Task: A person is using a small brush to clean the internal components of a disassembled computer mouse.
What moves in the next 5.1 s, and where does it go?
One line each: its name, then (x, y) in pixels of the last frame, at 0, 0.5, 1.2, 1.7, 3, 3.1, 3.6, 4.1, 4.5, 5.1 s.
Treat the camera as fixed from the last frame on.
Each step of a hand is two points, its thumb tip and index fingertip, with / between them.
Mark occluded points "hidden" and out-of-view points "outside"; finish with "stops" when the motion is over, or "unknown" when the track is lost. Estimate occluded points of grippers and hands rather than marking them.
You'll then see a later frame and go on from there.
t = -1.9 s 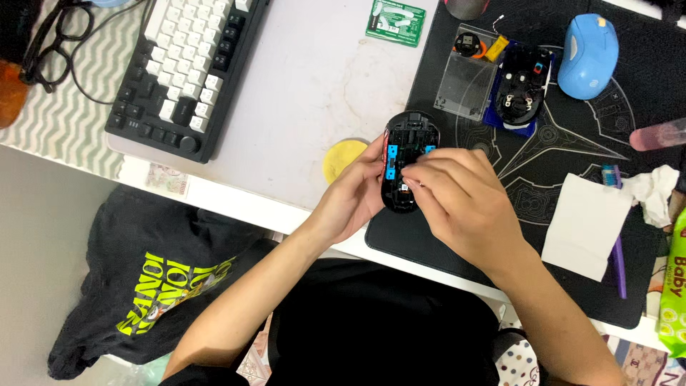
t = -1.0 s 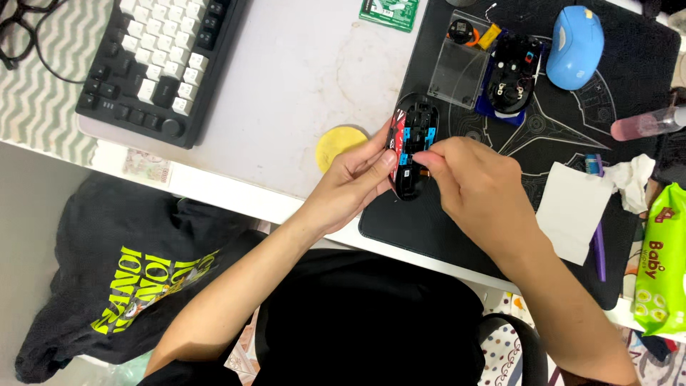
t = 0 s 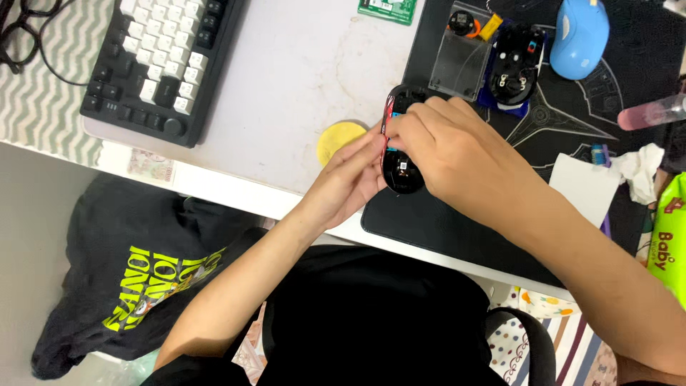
red and black mouse shell: (405, 139) (398, 139) (396, 144) (394, 148) (390, 143) stops
small metal screwdriver: hidden hidden (467, 135) (455, 148) (394, 156) (394, 157) hidden hidden hidden hidden
left hand: (382, 139)/(407, 116) (374, 140)/(385, 144) (368, 138)/(415, 131) (369, 137)/(420, 141) (367, 133)/(398, 124) (368, 133)/(400, 123) (365, 133)/(400, 132) (360, 133)/(391, 134) (357, 129)/(399, 128) (352, 128)/(379, 159)
right hand: (403, 137)/(400, 141) (403, 143)/(383, 152) (440, 141)/(446, 127) (439, 142)/(441, 146) (383, 151)/(381, 161) (389, 152)/(382, 160) (402, 159)/(387, 166) (366, 158)/(403, 167) (422, 162)/(411, 175) (416, 141)/(394, 169)

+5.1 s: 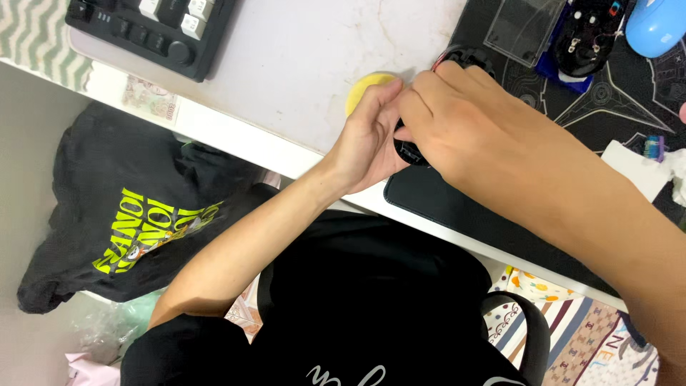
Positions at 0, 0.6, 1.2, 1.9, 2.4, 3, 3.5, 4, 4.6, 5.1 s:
red and black mouse shell: (437, 104) (438, 105) (447, 109) (448, 107) (448, 107) (448, 108) (448, 109) (443, 119) (452, 137) (453, 140)
small metal screwdriver: hidden hidden hidden (582, 58) hidden hidden hidden (466, 127) (458, 137) (465, 144)
left hand: (397, 82)/(424, 123) (402, 83)/(432, 106) (409, 86)/(455, 69) (409, 85)/(458, 71) (408, 84)/(456, 69) (409, 87)/(457, 73) (410, 88)/(454, 68) (420, 97)/(464, 118) (437, 95)/(477, 122) (440, 95)/(474, 139)
right hand: (476, 106)/(443, 136) (477, 113)/(416, 121) (545, 93)/(514, 93) (590, 78)/(543, 41) (594, 76)/(570, 23) (565, 92)/(542, 56) (585, 102)/(571, 51) (493, 133)/(479, 126) (462, 136)/(478, 144) (465, 133)/(480, 146)

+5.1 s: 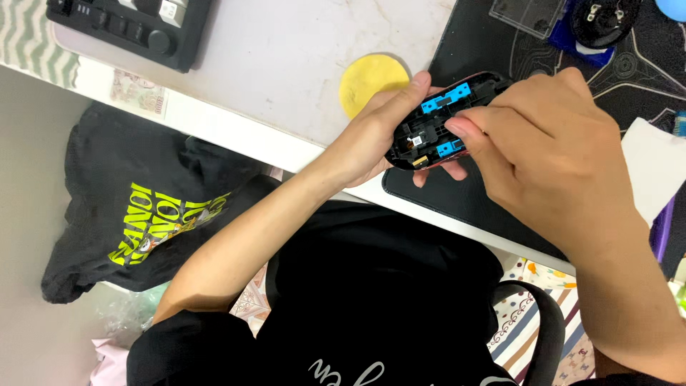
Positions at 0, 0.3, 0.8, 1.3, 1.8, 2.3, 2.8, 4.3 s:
red and black mouse shell: (448, 121) (448, 121) (447, 122) (450, 124) (459, 115) (459, 115) (459, 113) (435, 109)
small metal screwdriver: (461, 125) (466, 130) (474, 137) (474, 129) (604, 40) (573, 40) (586, 48) (476, 130)
left hand: (430, 71)/(472, 120) (429, 72)/(467, 123) (428, 72)/(462, 127) (431, 74)/(476, 117) (437, 72)/(480, 88) (439, 77)/(470, 84) (442, 77)/(474, 80) (406, 69)/(457, 83)
right hand: (461, 113)/(478, 126) (462, 107)/(479, 130) (448, 126)/(465, 127) (471, 119)/(470, 129) (651, 17)/(619, 42) (590, 27)/(581, 52) (607, 35)/(590, 65) (448, 109)/(480, 139)

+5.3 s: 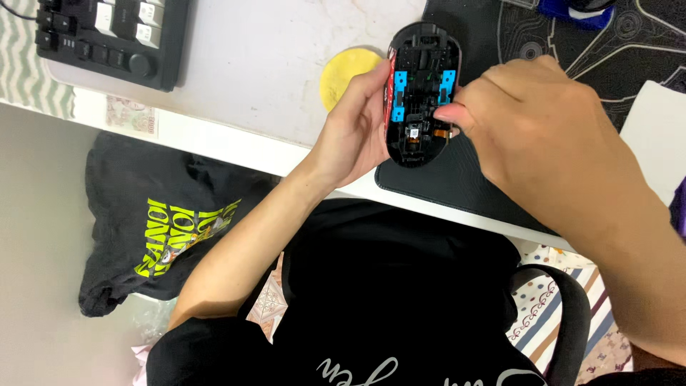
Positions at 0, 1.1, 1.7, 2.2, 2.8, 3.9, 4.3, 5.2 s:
small metal screwdriver: hidden hidden (618, 21) (585, 18) (557, 15) (528, 100) (487, 143) (533, 154)
left hand: (388, 64)/(442, 68) (386, 61)/(439, 60) (390, 58)/(460, 63) (390, 59)/(456, 64) (392, 59)/(460, 68) (391, 61)/(459, 72) (382, 64)/(454, 67) (382, 68)/(454, 73)
right hand: (445, 107)/(492, 131) (517, 108)/(438, 98) (609, 6)/(607, 12) (574, 21)/outside (568, 20)/outside (538, 95)/(531, 100) (476, 139)/(484, 135) (548, 141)/(539, 120)

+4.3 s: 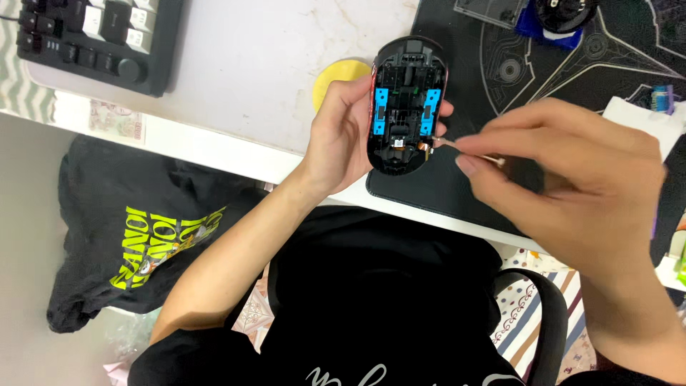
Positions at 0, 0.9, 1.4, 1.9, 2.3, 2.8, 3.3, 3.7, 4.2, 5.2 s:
red and black mouse shell: (407, 106) (405, 109) (405, 111) (406, 110) (405, 110) (408, 102) (411, 103) (412, 104) (417, 110) (458, 142)
small metal screwdriver: (472, 151) (513, 162) (497, 128) (552, 137) (528, 129) (513, 136) (489, 168) (463, 186) (434, 207) (530, 114)
left hand: (373, 75)/(440, 80) (372, 79)/(439, 86) (375, 80)/(440, 86) (376, 80)/(437, 86) (374, 80)/(435, 85) (375, 68)/(439, 76) (377, 75)/(440, 78) (379, 75)/(438, 79) (386, 84)/(441, 80) (471, 182)/(455, 103)
right hand: (461, 147)/(469, 144) (526, 150)/(518, 130) (457, 128)/(456, 103) (571, 125)/(508, 122) (502, 113)/(524, 118) (479, 138)/(470, 132) (451, 139)/(453, 153) (434, 165)/(423, 163) (406, 181)/(404, 158) (533, 125)/(544, 93)

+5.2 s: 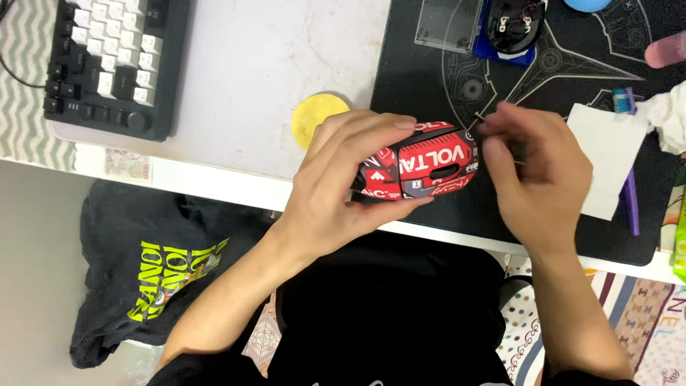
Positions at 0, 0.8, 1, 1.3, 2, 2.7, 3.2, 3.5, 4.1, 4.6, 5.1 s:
red and black mouse shell: (416, 161) (416, 157) (408, 147) (402, 142) (408, 152) (402, 170) (394, 173) (393, 187) (408, 182) (438, 168) (441, 172)
left hand: (435, 195)/(405, 129) (425, 192)/(411, 134) (420, 173)/(400, 130) (406, 163)/(402, 129) (407, 175)/(401, 130) (415, 205)/(410, 147) (411, 200)/(405, 140) (413, 214)/(409, 157) (400, 170)/(427, 158) (394, 168)/(410, 126) (395, 174)/(408, 125)
right hand: (497, 138)/(500, 109) (417, 201)/(468, 112) (439, 169)/(451, 148) (435, 168)/(452, 144) (446, 171)/(452, 170) (450, 167)/(452, 166) (437, 167)/(449, 162) (443, 179)/(452, 184) (409, 262)/(444, 147) (459, 215)/(511, 128) (503, 176)/(512, 125)

